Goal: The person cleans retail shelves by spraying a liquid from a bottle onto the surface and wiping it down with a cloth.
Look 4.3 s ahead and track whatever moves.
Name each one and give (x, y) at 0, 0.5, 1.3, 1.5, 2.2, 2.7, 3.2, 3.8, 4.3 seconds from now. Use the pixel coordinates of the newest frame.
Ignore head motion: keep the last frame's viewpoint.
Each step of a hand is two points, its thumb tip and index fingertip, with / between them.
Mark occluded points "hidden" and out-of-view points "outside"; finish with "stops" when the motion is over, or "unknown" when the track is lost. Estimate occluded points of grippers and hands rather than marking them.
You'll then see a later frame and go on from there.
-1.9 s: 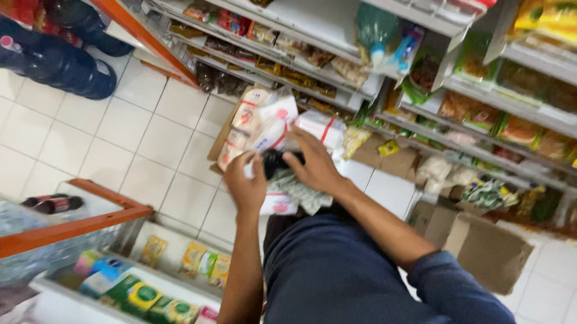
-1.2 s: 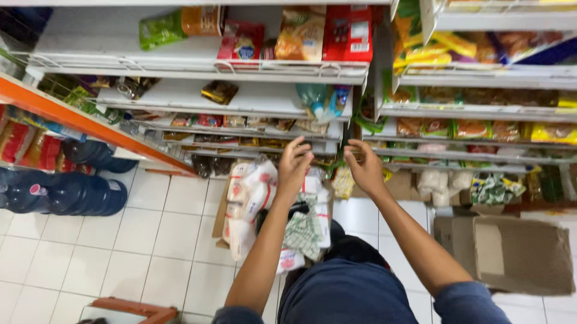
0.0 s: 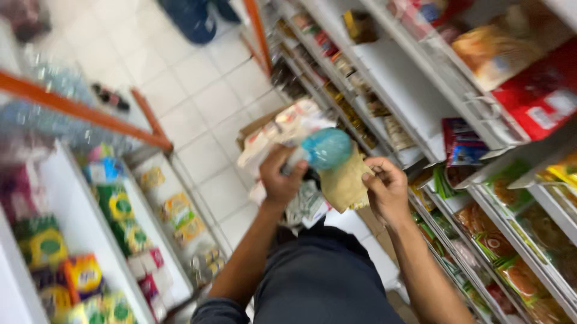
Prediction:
teal spray bottle: (323, 150) (221, 268) outside outside outside outside outside hidden hidden
tan cleaning cloth: (346, 183) (278, 217) outside outside outside outside outside hidden hidden
left hand: (308, 160)/(297, 146) (231, 250)/(227, 239) outside outside outside outside outside unknown
right hand: (364, 176)/(364, 165) (313, 196)/(304, 191) outside outside (141, 287)/(139, 287) (65, 275)/(58, 283) outside unknown

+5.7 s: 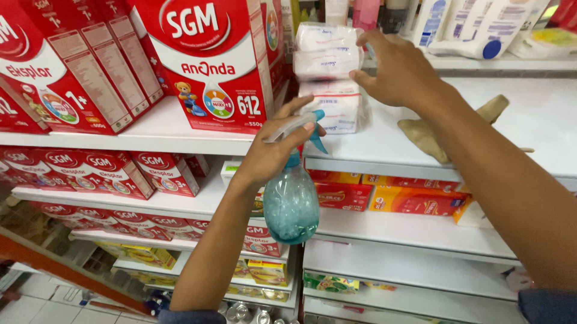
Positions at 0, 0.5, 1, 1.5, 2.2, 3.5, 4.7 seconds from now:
teal spray bottle: (291, 196) (283, 196) (272, 182) (276, 185) (277, 183) (351, 199) (445, 208)
tan cleaning cloth: (442, 135) (442, 135) (442, 135) (442, 135) (442, 135) outside outside
white Selection cotton pack with red stripe: (328, 52) (331, 55) (339, 41) (349, 36) (326, 54) (320, 53) (320, 53)
left hand: (311, 126)/(320, 132) (308, 130)/(318, 136) (308, 129)/(309, 123) (310, 127)/(311, 124) (302, 130)/(301, 119) (421, 123)/(406, 146) (507, 116)/(482, 148)
right hand: (354, 74)/(362, 39) (363, 91)/(368, 71) (370, 42)/(382, 25) (378, 38)/(384, 31) (361, 74)/(370, 29) outside outside

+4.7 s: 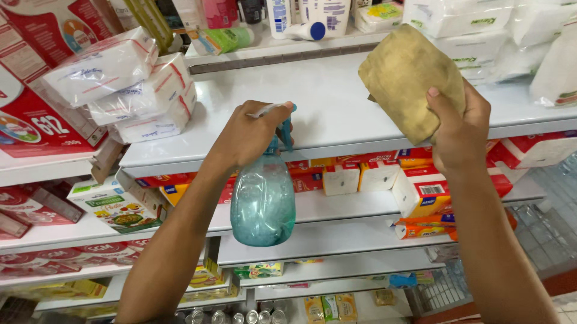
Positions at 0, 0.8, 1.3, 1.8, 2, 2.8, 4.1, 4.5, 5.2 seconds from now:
teal spray bottle: (263, 193) (226, 223) (228, 212) (230, 211) (231, 207) (227, 209) (267, 205) stops
tan cleaning cloth: (412, 83) (242, 114) (234, 93) (227, 102) (214, 99) (206, 123) (283, 102) (352, 85) (362, 91)
left hand: (292, 104)/(289, 133) (248, 190)/(244, 175) (245, 187)/(241, 175) (248, 188)/(246, 175) (248, 187)/(246, 175) (243, 187)/(241, 173) (286, 177)/(285, 156) stops
right hand: (432, 91)/(433, 75) (265, 137)/(257, 127) (266, 109)/(243, 103) (270, 116)/(245, 112) (253, 116)/(230, 112) (263, 137)/(219, 138) (321, 121)/(297, 118) (389, 101)/(362, 93) (401, 101)/(380, 92)

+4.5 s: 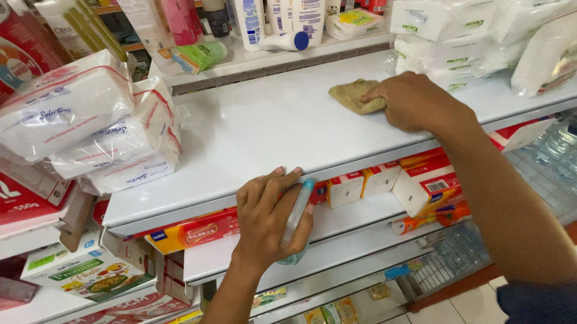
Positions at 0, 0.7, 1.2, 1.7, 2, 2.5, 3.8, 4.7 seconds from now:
teal spray bottle: (292, 241) (295, 238) (294, 242) (286, 246) (223, 285) (182, 308) (289, 248) (299, 248)
tan cleaning cloth: (359, 95) (369, 100) (381, 131) (330, 132) (234, 182) (164, 187) (285, 166) (366, 143)
left hand: (308, 206)/(302, 185) (308, 204)/(303, 183) (306, 207)/(302, 187) (294, 220)/(293, 202) (199, 260)/(193, 241) (147, 277)/(156, 260) (274, 219)/(270, 204) (304, 218)/(301, 204)
right hand: (392, 108)/(361, 102) (403, 106)/(379, 99) (426, 145)/(393, 135) (354, 158)/(331, 141) (262, 208)/(234, 194) (188, 233)/(149, 217) (293, 206)/(276, 182) (365, 178)/(354, 157)

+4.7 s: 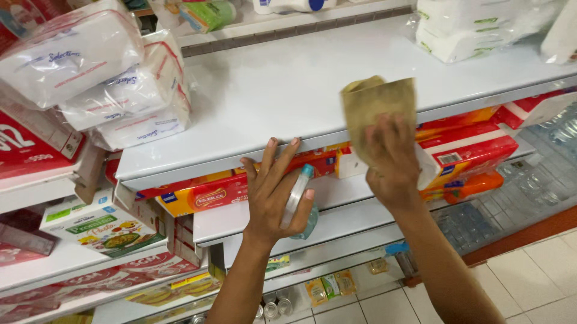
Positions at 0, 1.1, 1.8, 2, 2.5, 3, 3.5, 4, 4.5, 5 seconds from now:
teal spray bottle: (302, 216) (358, 211) (444, 195) (458, 192) (498, 197) (520, 187) (529, 184) (489, 191) (439, 194) (422, 190)
tan cleaning cloth: (379, 112) (429, 102) (521, 94) (546, 99) outside outside outside (554, 98) (517, 65) (508, 78)
left hand: (308, 187)/(306, 173) (378, 177)/(376, 163) (474, 165)/(471, 152) (502, 158)/(495, 148) (541, 165)/(538, 152) (545, 159)/(548, 139) (570, 144)/(562, 136) (519, 153)/(515, 141) (464, 156)/(459, 142) (452, 155)/(449, 138)
right hand: (375, 150)/(364, 126) (424, 150)/(419, 125) (517, 130)/(512, 114) (524, 137)/(525, 114) outside (564, 126)/outside (576, 121)/outside (531, 137)/(545, 106) (518, 104)/(499, 75) (528, 111)/(510, 88)

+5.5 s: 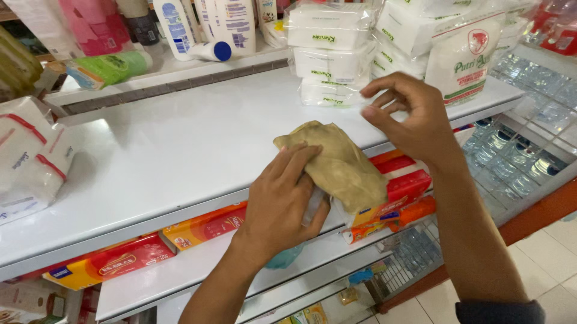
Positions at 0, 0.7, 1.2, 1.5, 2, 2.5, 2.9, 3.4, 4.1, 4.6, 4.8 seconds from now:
teal spray bottle: (287, 250) (290, 253) (289, 253) (285, 256) (235, 285) (237, 272) (185, 308) outside outside outside outside
tan cleaning cloth: (335, 164) (335, 165) (333, 166) (333, 167) (301, 124) (280, 145) (269, 146) (128, 214) outside outside outside
left hand: (323, 199)/(312, 182) (324, 197)/(312, 184) (324, 198)/(310, 188) (323, 202)/(310, 184) (267, 225)/(260, 204) (252, 231)/(250, 210) (190, 262)/(184, 243) (143, 287)/(133, 268) outside outside outside
right hand: (350, 120)/(355, 94) (380, 99)/(384, 85) (360, 90)/(364, 87) (346, 131)/(349, 105) (315, 141)/(305, 130) (310, 166)/(282, 149) (241, 173)/(254, 153) (131, 276)/(118, 240) outside outside outside

